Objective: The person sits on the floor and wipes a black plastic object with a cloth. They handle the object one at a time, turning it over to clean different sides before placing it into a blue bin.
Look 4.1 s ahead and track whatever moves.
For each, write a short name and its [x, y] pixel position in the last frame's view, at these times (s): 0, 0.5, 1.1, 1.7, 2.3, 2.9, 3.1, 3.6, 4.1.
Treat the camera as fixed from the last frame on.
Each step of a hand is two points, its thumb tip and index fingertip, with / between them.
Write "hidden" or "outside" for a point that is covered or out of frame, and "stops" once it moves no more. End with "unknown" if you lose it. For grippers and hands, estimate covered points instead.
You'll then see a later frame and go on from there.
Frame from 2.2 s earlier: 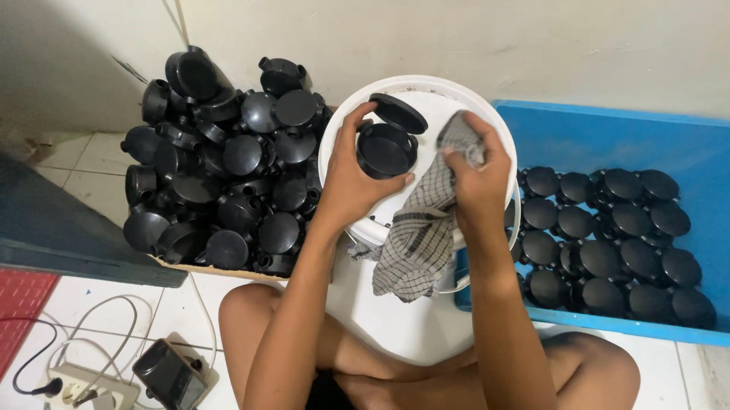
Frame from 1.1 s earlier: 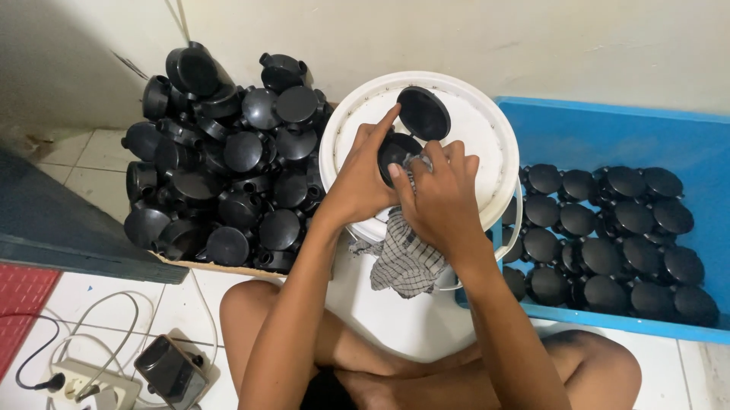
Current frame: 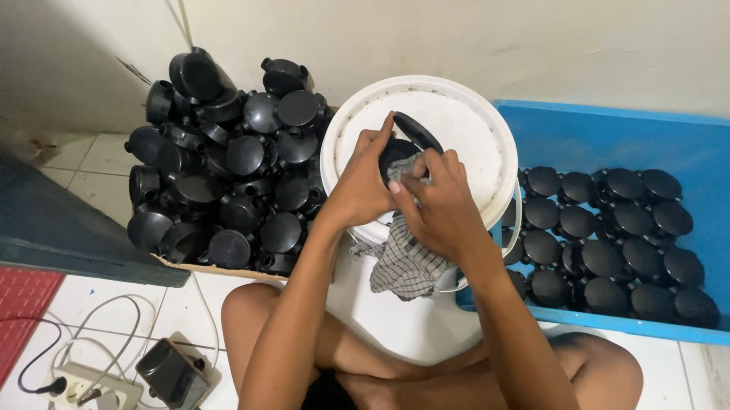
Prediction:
round black plastic junction box with lid: [400, 157] [402, 160] [404, 160] [408, 162] stops
left hand: [411, 205]/[390, 120] [414, 206]/[394, 120] [417, 205]/[392, 125] [411, 211]/[400, 124] [407, 213]/[404, 126] [410, 212]/[402, 122] [410, 209]/[403, 121] [407, 210]/[403, 123] [412, 206]/[398, 127]
right hand: [391, 186]/[399, 184] [393, 184]/[404, 197] [395, 185]/[399, 187] [395, 188]/[402, 204] [387, 195]/[393, 188] [396, 185]/[403, 200] [409, 170]/[407, 163] [398, 189]/[400, 197] [395, 187]/[410, 200]

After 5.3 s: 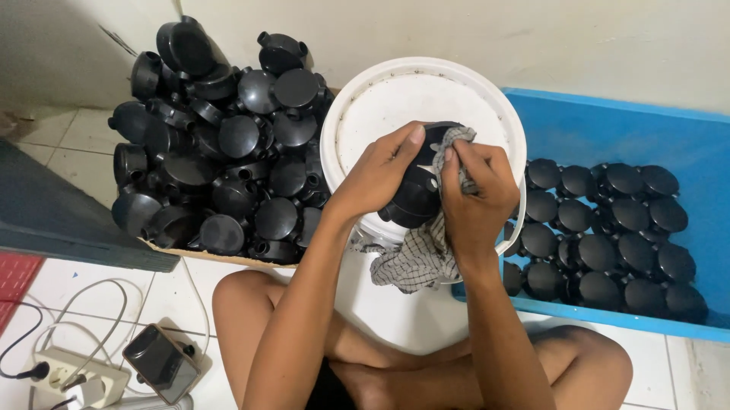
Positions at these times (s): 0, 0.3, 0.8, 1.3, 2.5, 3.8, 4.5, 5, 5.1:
round black plastic junction box with lid: [415, 191] [409, 196] [405, 196] [404, 197] [404, 196] [399, 162] [425, 152] [409, 158] [409, 159]
left hand: [426, 126]/[440, 126] [406, 127]/[417, 121] [399, 123]/[411, 121] [402, 123]/[410, 117] [403, 128]/[418, 123] [351, 110]/[377, 122] [387, 130]/[418, 112] [359, 115]/[387, 101] [362, 117]/[391, 107]
right hand: [459, 145]/[455, 134] [420, 162]/[409, 151] [435, 166]/[413, 148] [431, 167]/[414, 133] [434, 171]/[427, 131] [373, 205]/[434, 119] [403, 178]/[469, 117] [385, 194]/[448, 124] [385, 192]/[446, 124]

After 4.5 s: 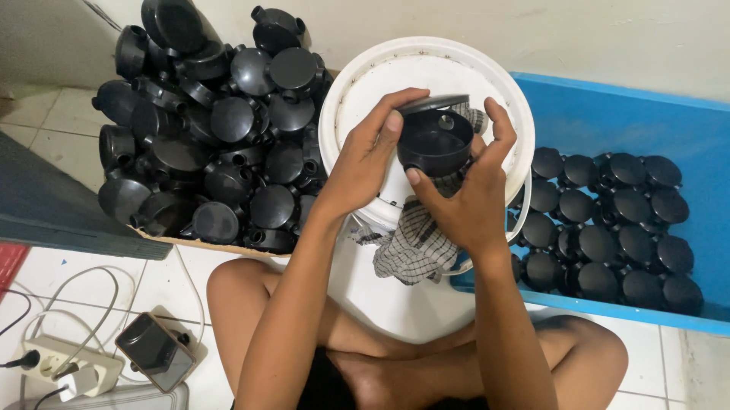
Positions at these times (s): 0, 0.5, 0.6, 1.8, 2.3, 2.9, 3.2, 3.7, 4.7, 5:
round black plastic junction box with lid: [435, 139] [417, 145] [416, 146] [420, 146] [420, 149] [383, 112] [392, 114] [397, 117] [434, 151] [429, 136]
grey checkered cloth: [416, 240] [415, 241] [414, 241] [424, 228] [429, 230] [419, 223] [422, 227] [419, 245] [429, 226] [431, 219]
left hand: [396, 114]/[427, 95] [365, 97]/[394, 82] [368, 99]/[399, 89] [427, 177]/[426, 118] [421, 163]/[421, 129] [385, 108]/[357, 88] [394, 95]/[382, 75] [362, 83]/[393, 84] [457, 191]/[446, 133] [452, 179]/[434, 108]
right hand: [410, 166]/[483, 101] [390, 183]/[459, 108] [389, 181]/[457, 109] [419, 169]/[442, 127] [417, 174]/[438, 146] [424, 162]/[443, 132] [440, 149]/[434, 134] [400, 182]/[415, 121] [472, 166]/[466, 106] [468, 178]/[453, 150]

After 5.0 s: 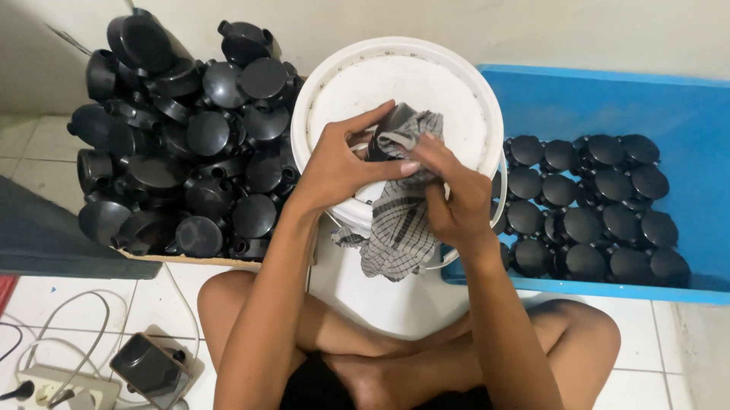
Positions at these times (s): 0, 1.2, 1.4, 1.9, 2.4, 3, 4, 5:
round black plastic junction box with lid: [391, 134] [406, 159] [409, 155] [406, 153] [404, 152] [401, 157] [382, 157] [386, 158]
grey checkered cloth: [400, 215] [402, 243] [401, 243] [399, 234] [403, 238] [403, 233] [402, 219] [399, 220]
left hand: [416, 174]/[395, 106] [416, 212]/[397, 101] [413, 206]/[397, 96] [380, 188]/[425, 128] [389, 186]/[412, 122] [411, 200]/[407, 124] [391, 184]/[390, 149] [398, 174]/[388, 143]
right hand: [433, 171]/[414, 146] [459, 159]/[427, 114] [458, 157]/[433, 112] [450, 140]/[433, 101] [442, 143]/[444, 114] [433, 151]/[422, 121] [419, 162]/[405, 127] [423, 156]/[420, 132]

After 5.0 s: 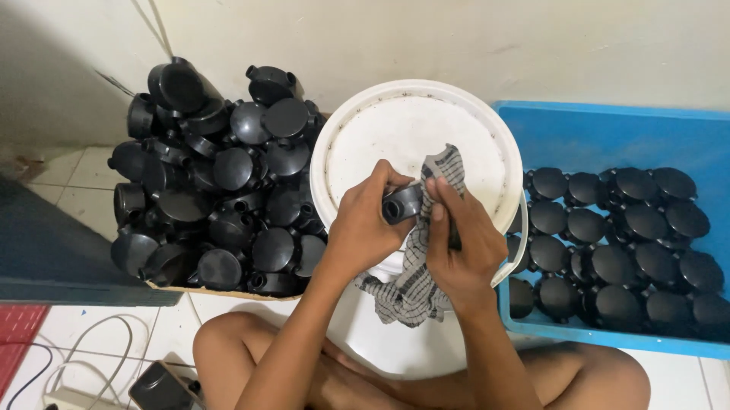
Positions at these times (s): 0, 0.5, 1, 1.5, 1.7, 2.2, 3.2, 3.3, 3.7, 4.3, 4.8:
round black plastic junction box with lid: [403, 203] [406, 191] [410, 206] [409, 203] [405, 205] [429, 179] [399, 206] [397, 207] [407, 208] [412, 200] [416, 199]
grey checkered cloth: [414, 268] [416, 274] [415, 276] [410, 278] [408, 281] [417, 274] [416, 283] [416, 285] [416, 283] [418, 282] [423, 276]
left hand: [414, 219]/[405, 188] [415, 216]/[401, 184] [407, 223]/[408, 191] [396, 226]/[408, 182] [403, 211]/[410, 186] [388, 236]/[416, 169] [404, 205]/[419, 174] [399, 200]/[419, 177] [404, 230]/[419, 168] [413, 230]/[423, 175] [422, 229]/[429, 174]
right hand: [439, 204]/[436, 180] [441, 198]/[433, 173] [436, 204]/[447, 187] [444, 197]/[449, 192] [448, 190]/[446, 198] [483, 189]/[477, 177] [456, 207]/[458, 183] [447, 207]/[442, 187] [461, 197]/[452, 184] [469, 189]/[460, 188] [492, 186]/[515, 178]

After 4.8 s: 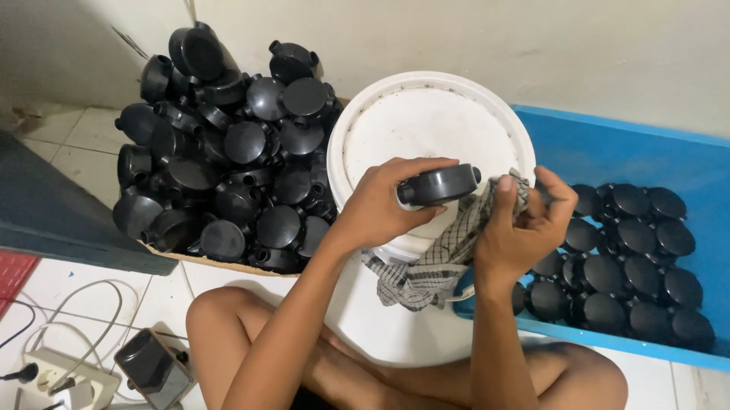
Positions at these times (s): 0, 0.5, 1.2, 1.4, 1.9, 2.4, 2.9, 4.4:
round black plastic junction box with lid: [439, 186] [433, 191] [441, 191] [442, 194] [443, 194] [441, 187] [429, 179] [425, 170]
grey checkered cloth: [436, 262] [416, 277] [425, 273] [428, 272] [429, 270] [415, 274] [424, 267] [416, 273]
left hand: [441, 216]/[455, 162] [438, 219]/[455, 172] [440, 213]/[458, 170] [440, 215]/[459, 171] [439, 214]/[460, 174] [439, 213]/[454, 168] [439, 210]/[432, 131] [436, 213]/[433, 140]
right hand: [513, 180]/[536, 175] [435, 209]/[433, 196] [467, 200]/[483, 195] [480, 186]/[498, 194] [482, 175]/[485, 187] [466, 192]/[457, 194] [466, 176]/[470, 162] [426, 168]/[418, 165]

